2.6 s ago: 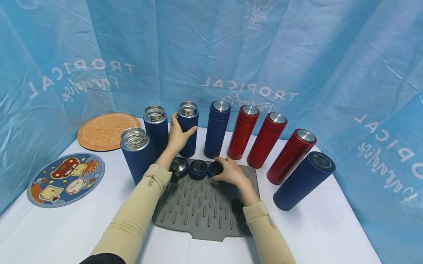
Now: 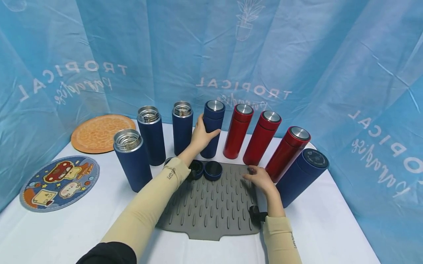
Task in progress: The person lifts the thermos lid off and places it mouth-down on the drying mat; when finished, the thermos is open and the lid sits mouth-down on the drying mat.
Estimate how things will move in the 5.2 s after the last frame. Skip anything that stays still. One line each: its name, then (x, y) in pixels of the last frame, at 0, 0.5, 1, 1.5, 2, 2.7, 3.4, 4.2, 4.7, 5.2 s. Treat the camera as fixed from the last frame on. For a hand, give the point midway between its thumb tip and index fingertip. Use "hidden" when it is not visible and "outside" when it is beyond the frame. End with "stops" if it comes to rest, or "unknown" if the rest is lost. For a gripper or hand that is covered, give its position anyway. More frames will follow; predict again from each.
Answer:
navy blue thermos body: (211, 134) (211, 137) (209, 134) (203, 151) (195, 162) (192, 164) (190, 162) stops
navy blue lid with steel top: (214, 109) (216, 113) (210, 103) (225, 137) (236, 160) (234, 169) stops
left hand: (207, 121) (208, 124) (205, 118) (209, 145) (216, 161) (214, 168) (212, 167) stops
right hand: (241, 171) (241, 170) (241, 170) (242, 166) (243, 152) (228, 160) (227, 160) (225, 163) (223, 162) (229, 156)

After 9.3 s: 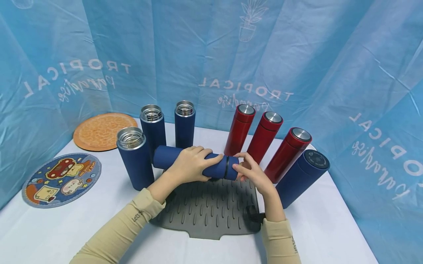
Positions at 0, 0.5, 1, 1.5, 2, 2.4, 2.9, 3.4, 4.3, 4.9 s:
navy blue thermos body: (190, 161) (190, 162) (190, 162) (190, 162) (190, 162) (190, 162) (190, 163) (191, 162) (195, 143) (205, 134)
navy blue lid with steel top: (233, 168) (233, 167) (233, 168) (233, 168) (234, 168) (233, 170) (234, 168) (242, 164) stops
left hand: (212, 168) (213, 167) (211, 167) (212, 167) (212, 167) (212, 168) (212, 168) (210, 165) (199, 134) (202, 128)

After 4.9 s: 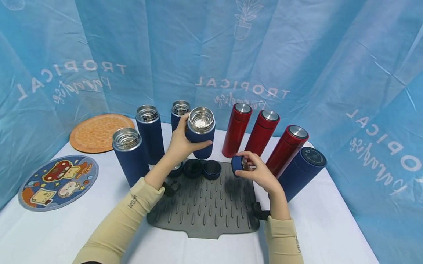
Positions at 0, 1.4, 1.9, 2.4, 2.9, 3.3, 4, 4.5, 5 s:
navy blue lid with steel top: (238, 166) (236, 166) (236, 166) (235, 166) (234, 166) (237, 164) (230, 168) (228, 170) (228, 171)
left hand: (199, 128) (207, 127) (204, 120) (203, 122) (193, 148) (188, 157) (186, 158) (184, 161) (181, 162)
right hand: (232, 163) (231, 164) (231, 164) (229, 165) (229, 164) (230, 163) (224, 166) (221, 169) (223, 155)

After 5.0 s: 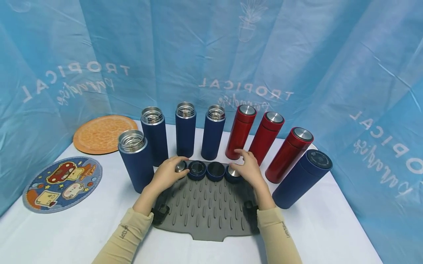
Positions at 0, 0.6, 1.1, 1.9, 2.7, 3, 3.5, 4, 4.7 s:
red thermos body: (239, 136) (239, 136) (239, 136) (241, 134) (240, 160) (241, 166) (236, 179) (232, 181) (230, 183)
red lid with steel top: (247, 114) (247, 114) (246, 114) (250, 107) (224, 130) (210, 147) (198, 166) (195, 170) (194, 173)
right hand: (227, 157) (239, 132) (238, 125) (240, 121) (227, 144) (218, 157) (209, 172) (205, 176) (204, 177)

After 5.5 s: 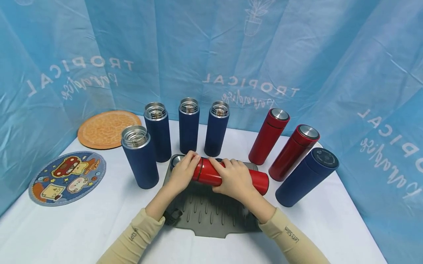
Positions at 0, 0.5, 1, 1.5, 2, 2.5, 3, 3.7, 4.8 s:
red thermos body: (234, 177) (241, 173) (240, 173) (238, 173) (239, 172) (239, 172) (238, 172) (239, 171) (244, 162)
left hand: (196, 156) (198, 166) (198, 166) (195, 159) (197, 163) (196, 164) (193, 155) (195, 164) (190, 161)
right hand: (208, 172) (212, 167) (210, 169) (209, 170) (211, 167) (210, 167) (209, 168) (210, 168) (223, 154)

